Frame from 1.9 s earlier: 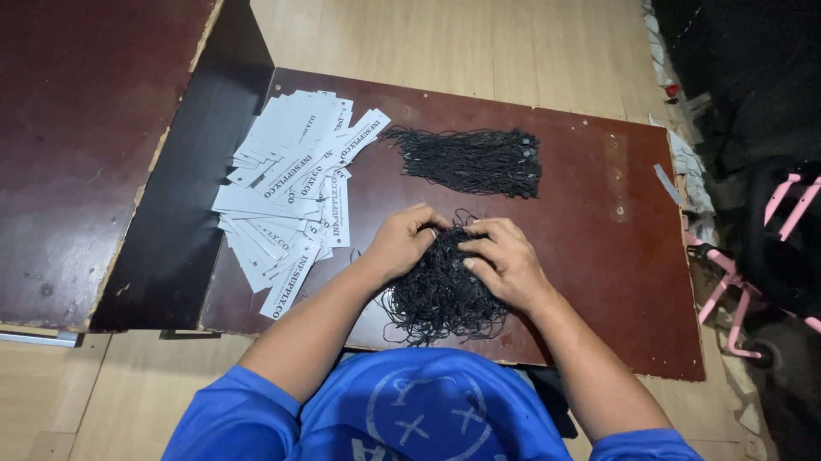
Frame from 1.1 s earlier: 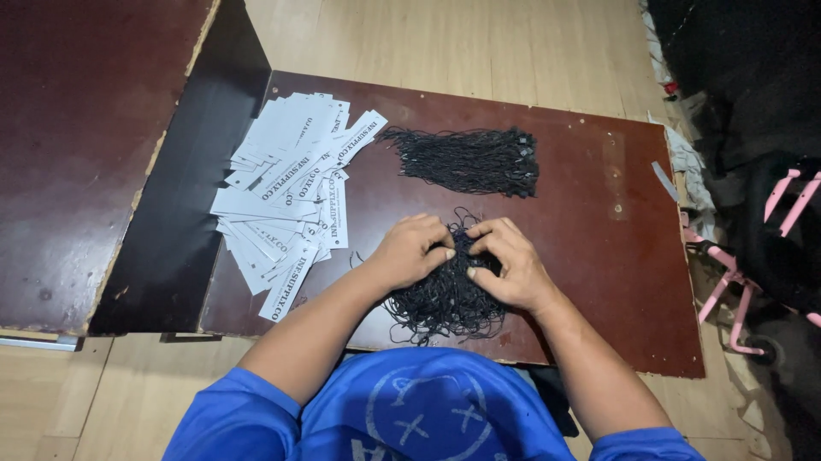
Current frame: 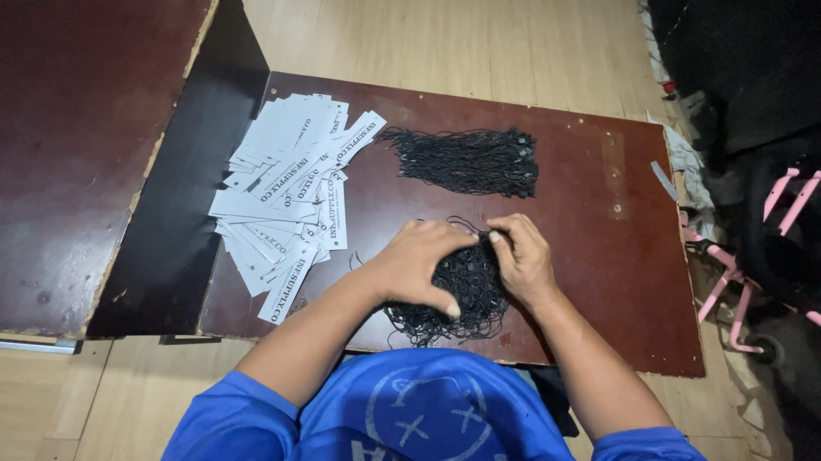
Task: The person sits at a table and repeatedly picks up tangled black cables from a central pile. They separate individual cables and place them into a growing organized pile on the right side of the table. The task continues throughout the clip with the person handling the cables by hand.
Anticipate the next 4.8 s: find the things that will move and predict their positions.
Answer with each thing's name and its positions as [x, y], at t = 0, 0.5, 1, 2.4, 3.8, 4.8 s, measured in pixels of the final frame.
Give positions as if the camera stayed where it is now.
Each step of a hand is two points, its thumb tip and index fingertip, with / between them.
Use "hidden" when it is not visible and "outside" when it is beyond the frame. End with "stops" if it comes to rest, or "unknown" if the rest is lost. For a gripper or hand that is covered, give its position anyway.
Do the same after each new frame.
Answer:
tangled pile of black cords: [450, 288] [451, 274] [455, 276] [450, 267] [447, 288] [447, 288]
single black cord: hidden hidden hidden hidden [507, 233] [467, 209]
left hand: [459, 320]/[477, 240] [449, 237]/[454, 216] [440, 315]/[475, 250] [447, 221]/[453, 225] [487, 242]/[489, 242] [414, 202]/[404, 203]
right hand: [495, 232]/[489, 225] [491, 233]/[483, 224] [498, 228]/[489, 215] [505, 227]/[499, 225] [535, 218]/[531, 211] [525, 217]/[522, 210]

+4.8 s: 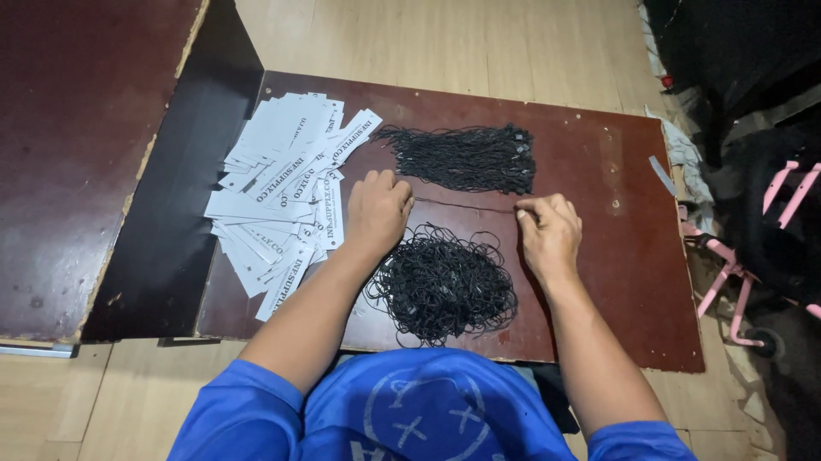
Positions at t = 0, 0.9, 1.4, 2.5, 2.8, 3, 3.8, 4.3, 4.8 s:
single black cord: hidden hidden hidden hidden hidden hidden [475, 219] [459, 210] [452, 215]
left hand: [411, 200]/[401, 201] [400, 205]/[405, 196] [421, 211]/[405, 181] [448, 257]/[446, 246] [440, 257]/[442, 250] [439, 257]/[443, 247] [425, 221]/[423, 233] [399, 204]/[391, 204] [368, 204]/[363, 188]
right hand: [523, 213]/[519, 207] [530, 224]/[522, 216] [515, 223]/[525, 203] [465, 277]/[462, 267] [449, 276]/[449, 267] [455, 272]/[459, 270] [535, 215]/[530, 216] [519, 219]/[519, 215] [522, 223]/[524, 218]

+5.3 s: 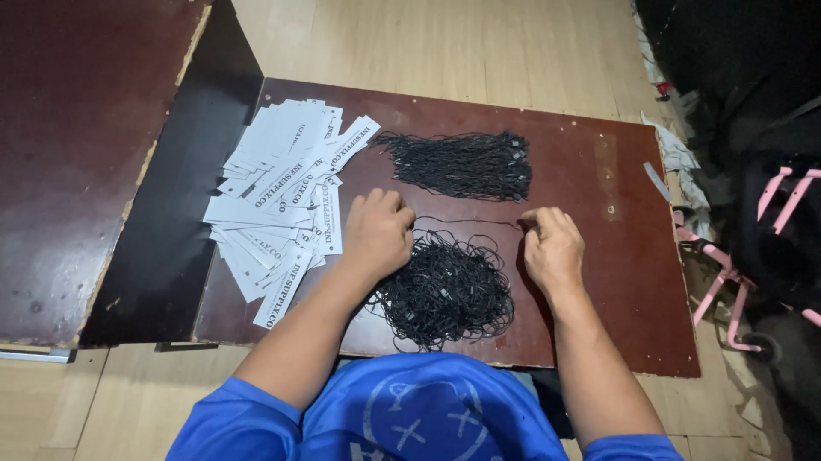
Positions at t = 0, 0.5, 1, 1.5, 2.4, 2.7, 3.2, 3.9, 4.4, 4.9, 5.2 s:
single black cord: [464, 220] [455, 218] [460, 217] [456, 205] [459, 199] hidden hidden hidden hidden hidden hidden
single black cord: hidden hidden hidden hidden hidden hidden hidden [480, 249] [459, 207] [458, 219] [456, 222]
left hand: [407, 227]/[405, 226] [386, 214]/[386, 216] [395, 224]/[400, 214] [390, 217]/[393, 200] [386, 208]/[399, 188] [388, 195]/[398, 163] [441, 248]/[446, 245] [461, 263]/[452, 270] [397, 200]/[401, 201] [399, 210]/[394, 209] [398, 215]/[394, 214]
right hand: [534, 229]/[525, 221] [530, 233]/[521, 232] [530, 234]/[524, 234] [532, 232]/[520, 222] [529, 228]/[521, 212] [529, 221]/[528, 195] [447, 270]/[443, 264] [506, 231]/[500, 231] [530, 217]/[526, 213] [519, 224]/[520, 224] [515, 233]/[517, 231]

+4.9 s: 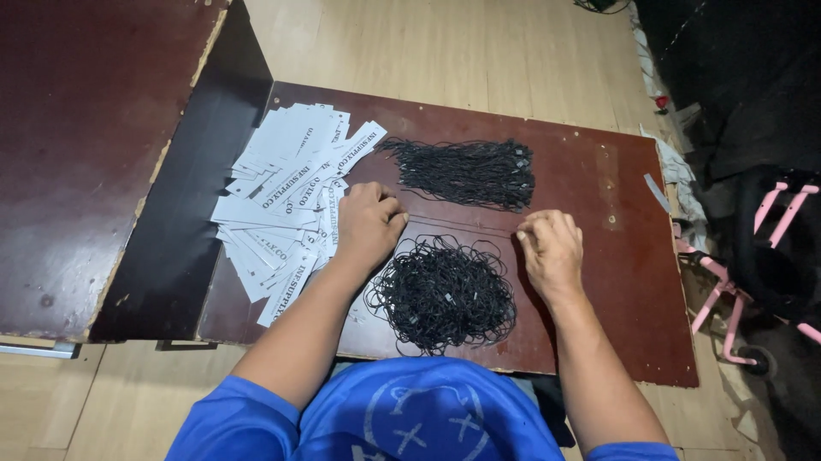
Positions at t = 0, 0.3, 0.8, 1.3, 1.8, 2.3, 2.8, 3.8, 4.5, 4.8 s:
single black cord: [462, 224] [460, 227] [459, 223] [461, 223] [461, 223] [460, 213] [463, 204] hidden hidden hidden
left hand: [403, 213]/[398, 213] [402, 219]/[399, 218] [401, 219]/[396, 218] [395, 218]/[396, 220] [397, 222]/[402, 217] [394, 220]/[402, 208] [418, 221]/[404, 194] [428, 225]/[429, 210] [466, 280]/[469, 269] [449, 273]/[453, 274]
right hand: [521, 230]/[523, 230] [518, 239]/[519, 237] [518, 241]/[518, 237] [541, 239]/[528, 241] [535, 243]/[522, 241] [535, 241]/[521, 232] [524, 236]/[523, 222] [458, 291]/[454, 286] [478, 264]/[471, 258] [483, 258]/[486, 257]

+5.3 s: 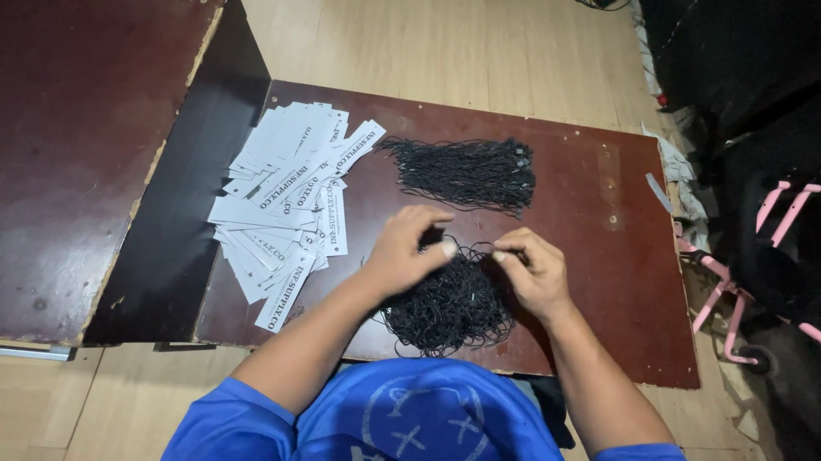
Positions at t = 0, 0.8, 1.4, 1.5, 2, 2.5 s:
single black cord: [480, 245] [490, 238] [477, 216] [474, 214] [477, 230] [469, 235]
left hand: [452, 251]/[454, 220] [445, 266]/[447, 265] [433, 211]/[433, 213] [423, 204]/[424, 205] [431, 230]/[433, 234] [441, 215]/[443, 221]
right hand: [496, 249]/[494, 246] [540, 222]/[539, 220] [525, 227]/[525, 222] [522, 229]/[521, 223] [524, 229]/[523, 222] [498, 247]/[493, 243]

